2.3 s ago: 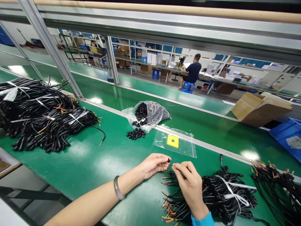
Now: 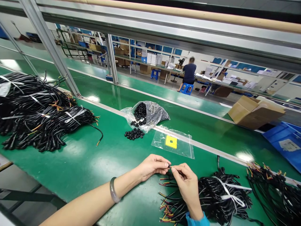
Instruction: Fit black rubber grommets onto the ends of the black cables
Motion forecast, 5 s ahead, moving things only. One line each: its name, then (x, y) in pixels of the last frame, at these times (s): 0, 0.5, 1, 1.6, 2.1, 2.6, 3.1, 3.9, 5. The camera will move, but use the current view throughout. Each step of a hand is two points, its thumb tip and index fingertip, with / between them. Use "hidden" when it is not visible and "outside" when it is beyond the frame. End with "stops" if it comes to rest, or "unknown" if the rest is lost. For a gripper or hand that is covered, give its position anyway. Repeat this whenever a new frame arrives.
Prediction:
black rubber grommet: (169, 166) (169, 165) (170, 166) (171, 169) (170, 169) (171, 171) (171, 173) (172, 171) (173, 169)
left hand: (170, 165)/(171, 164) (170, 164)/(170, 165) (172, 165)/(171, 164) (171, 170)/(172, 167) (170, 170)/(171, 168) (170, 172)/(172, 172) (171, 173)/(173, 176) (171, 170)/(174, 171) (173, 174)/(175, 160)
right hand: (172, 168)/(170, 170) (174, 168)/(171, 169) (173, 169)/(172, 168) (175, 170)/(172, 171) (177, 171)/(175, 173) (176, 171)/(173, 176) (174, 172)/(171, 178) (176, 171)/(172, 173) (177, 170)/(175, 173)

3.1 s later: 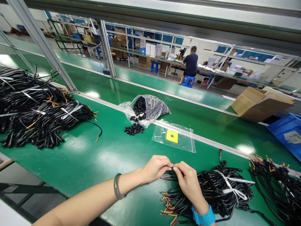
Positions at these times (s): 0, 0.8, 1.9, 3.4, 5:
left hand: (172, 168)/(173, 170) (172, 165)/(175, 165) (174, 168)/(175, 154) (143, 131)/(145, 130) (166, 137)/(168, 137)
right hand: (175, 166)/(172, 172) (177, 166)/(172, 167) (178, 164)/(176, 168) (176, 180)/(178, 184) (176, 172)/(175, 177)

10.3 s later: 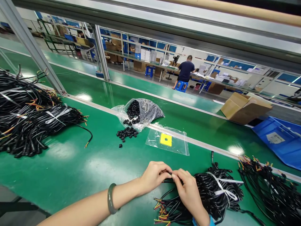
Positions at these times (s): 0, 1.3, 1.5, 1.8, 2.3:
black cable with colored wire ends: (179, 179) (176, 175) (173, 174) hidden hidden
left hand: (171, 175)/(173, 174) (168, 173)/(171, 171) (167, 170)/(168, 163) (138, 141)/(139, 139) (135, 137)/(136, 136)
right hand: (173, 174)/(169, 177) (174, 178)/(171, 175) (171, 188)/(171, 190) (169, 189)/(171, 191) (176, 179)/(174, 180)

